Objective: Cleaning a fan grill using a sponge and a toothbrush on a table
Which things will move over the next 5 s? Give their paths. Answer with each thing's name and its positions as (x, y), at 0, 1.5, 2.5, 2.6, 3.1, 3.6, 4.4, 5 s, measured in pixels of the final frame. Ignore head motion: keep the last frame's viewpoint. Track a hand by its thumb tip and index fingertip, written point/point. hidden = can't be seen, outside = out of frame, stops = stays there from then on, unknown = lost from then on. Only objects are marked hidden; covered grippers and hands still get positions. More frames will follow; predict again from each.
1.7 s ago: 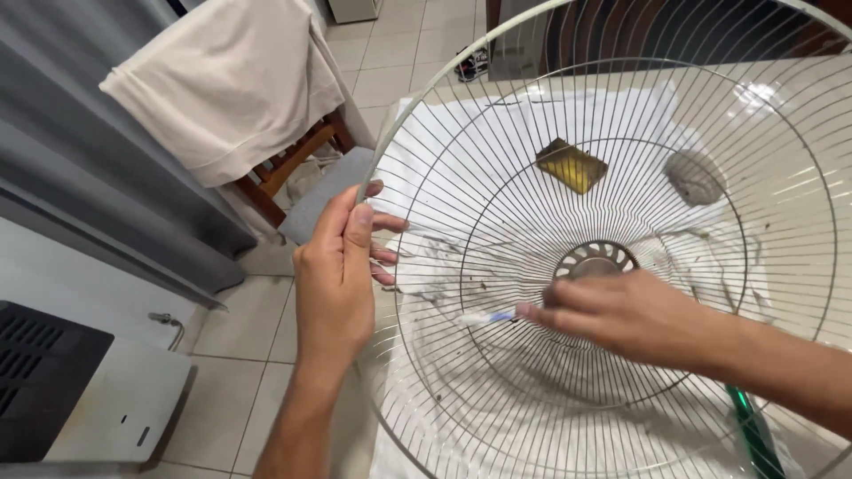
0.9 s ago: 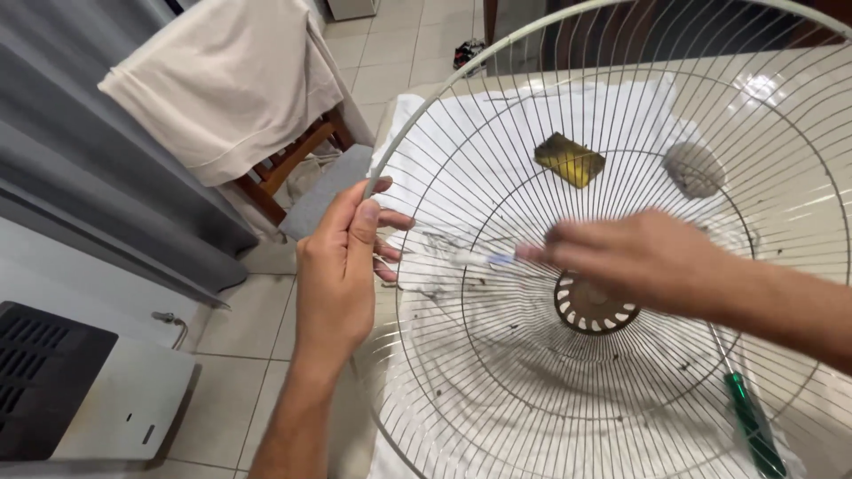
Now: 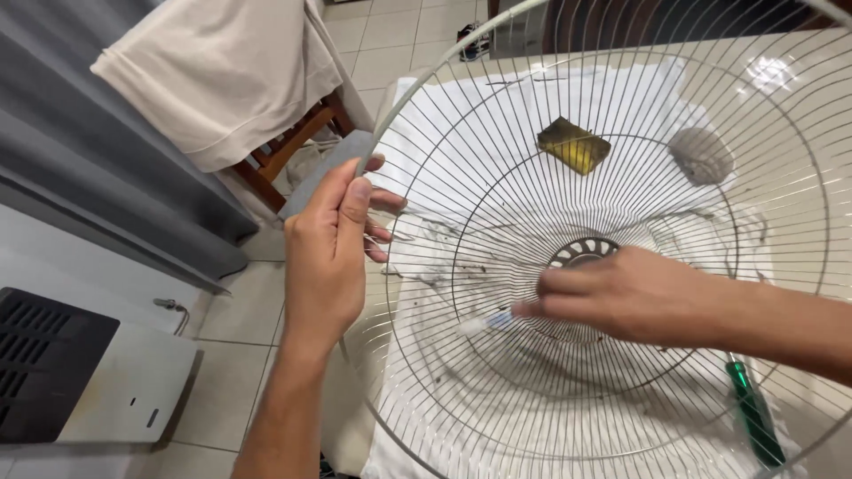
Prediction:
round wire fan grill: (586, 278) (565, 255) (529, 248) (532, 256) (529, 257) (528, 246) (523, 237) (519, 241)
blue and white toothbrush: (506, 317) (509, 338) (537, 360) (542, 354) (542, 380) (561, 292) (542, 310) (521, 357)
left hand: (360, 181)/(384, 160) (332, 176)/(355, 149) (298, 189)/(319, 171) (305, 195)/(328, 177) (304, 198)/(325, 176) (301, 195)/(321, 175) (303, 234)/(320, 210) (298, 252)/(315, 228)
right hand: (575, 306)/(525, 309) (568, 324)/(519, 326) (587, 376)/(546, 356) (592, 370)/(551, 350) (589, 409)/(551, 381) (602, 323)/(574, 294) (570, 353)/(553, 316) (545, 393)/(521, 362)

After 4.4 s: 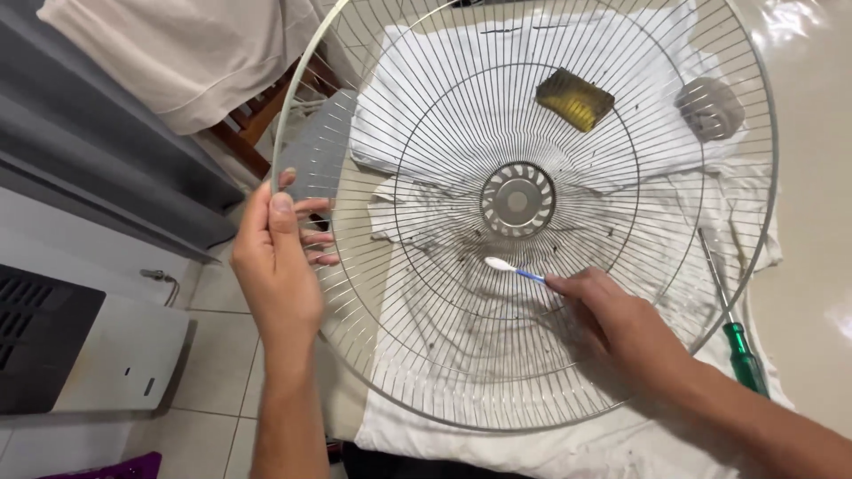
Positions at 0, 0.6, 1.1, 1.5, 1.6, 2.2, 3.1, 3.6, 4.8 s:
round wire fan grill: (518, 200) (514, 203) (521, 214) (528, 217) (525, 219) (507, 241) (502, 263) (503, 263) (505, 275)
blue and white toothbrush: (537, 277) (514, 325) (505, 303) (528, 333) (536, 336) (561, 290) (509, 312) (499, 309) (498, 324)
left hand: (277, 198)/(296, 172) (272, 218)/(292, 193) (278, 233)/(296, 208) (292, 227)/(307, 203) (295, 224)/(313, 201) (309, 244)/(322, 229) (333, 319)/(349, 282) (325, 345)/(341, 291) (375, 433)/(365, 400)
right hand: (565, 320)/(548, 282) (538, 360)/(515, 329) (546, 343)/(519, 305) (547, 343)/(516, 334) (556, 344)/(519, 335) (586, 311)/(562, 284) (552, 348)/(511, 313) (542, 335)/(499, 309) (542, 353)/(506, 326)

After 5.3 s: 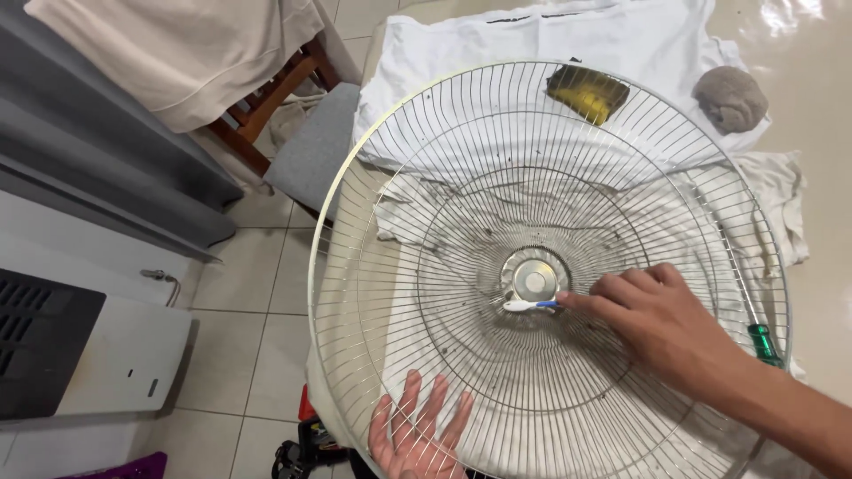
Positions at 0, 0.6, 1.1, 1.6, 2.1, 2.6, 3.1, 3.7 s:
round wire fan grill: (535, 281) (536, 283) (539, 283) (529, 286) (526, 289) (527, 288) (517, 283) (517, 282)
blue and white toothbrush: (550, 305) (571, 280) (578, 275) (592, 249) (570, 252) (574, 254) (578, 271) (598, 256)
left hand: (400, 461)/(387, 402) (410, 437)/(384, 405) (405, 429)/(381, 401) (356, 448)/(345, 400) (336, 406)/(325, 378) (349, 404)/(336, 375) (343, 409)/(325, 377) (337, 423)/(323, 384)
right hand: (626, 321)/(565, 298) (620, 291)/(584, 275) (625, 285)/(589, 266) (645, 259)/(605, 238) (627, 276)/(583, 246) (631, 280)/(587, 246) (633, 303)/(590, 266) (638, 295)/(607, 264)

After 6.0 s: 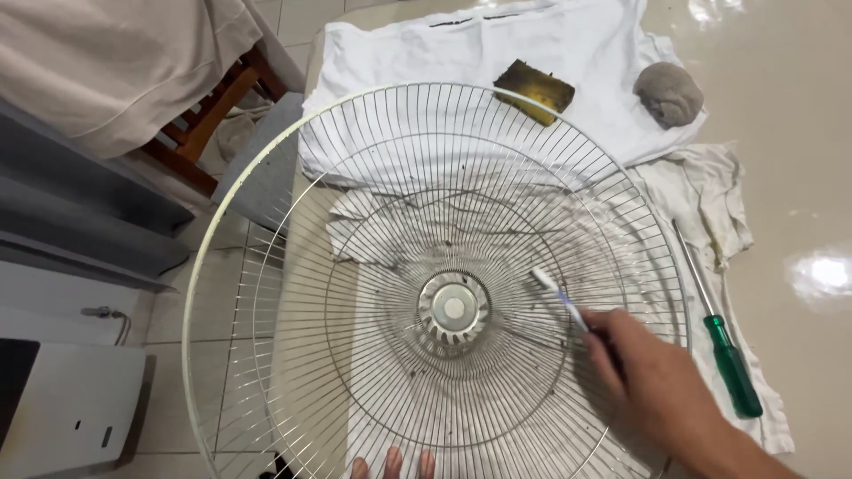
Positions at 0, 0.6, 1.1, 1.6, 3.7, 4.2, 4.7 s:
round wire fan grill: hidden hidden (437, 299) (445, 304) hidden hidden (481, 329)
blue and white toothbrush: (571, 309) (598, 306) (596, 230) (608, 307) (591, 273) (535, 241) (503, 228)
right hand: (587, 347)/(585, 322) (622, 350)/(618, 322) (636, 253)/(613, 225) (660, 343)/(626, 310) (625, 305)/(607, 275) (558, 264)/(563, 260) (530, 250)/(516, 230)

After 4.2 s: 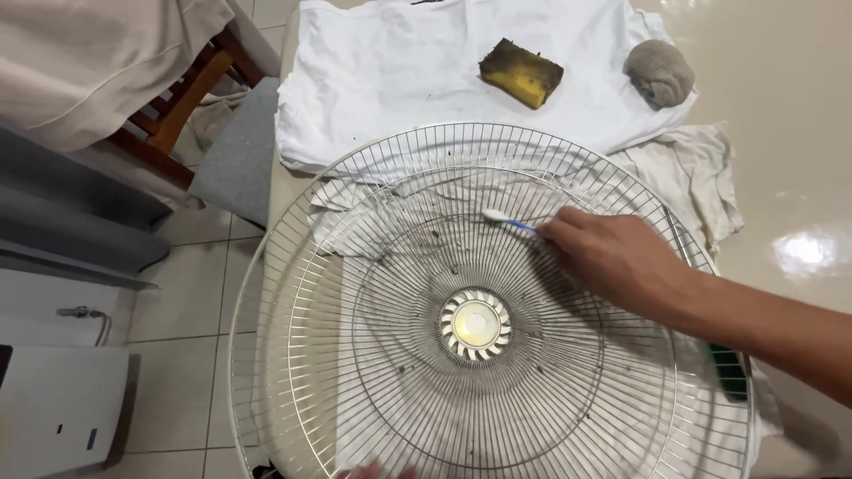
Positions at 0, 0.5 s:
blue and white toothbrush: (527, 228) (494, 215)
right hand: (551, 251)/(557, 247) (522, 237)/(508, 217)

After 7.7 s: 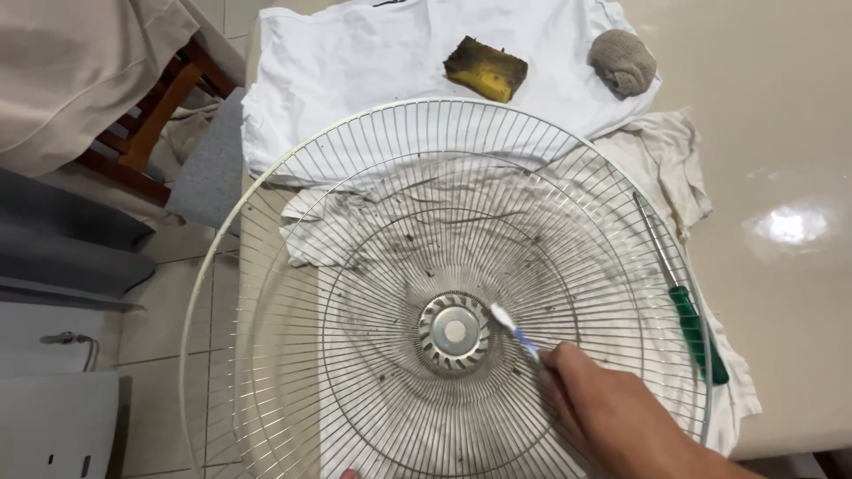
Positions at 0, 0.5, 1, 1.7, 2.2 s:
round wire fan grill: hidden hidden (451, 314) (463, 300) (467, 299)
blue and white toothbrush: (527, 343) (545, 346) (611, 334) (554, 307) (544, 316)
right hand: (537, 379)/(551, 377) (557, 385)/(577, 384) (666, 351)/(627, 331) (590, 304)/(565, 305) (587, 326)/(551, 311)

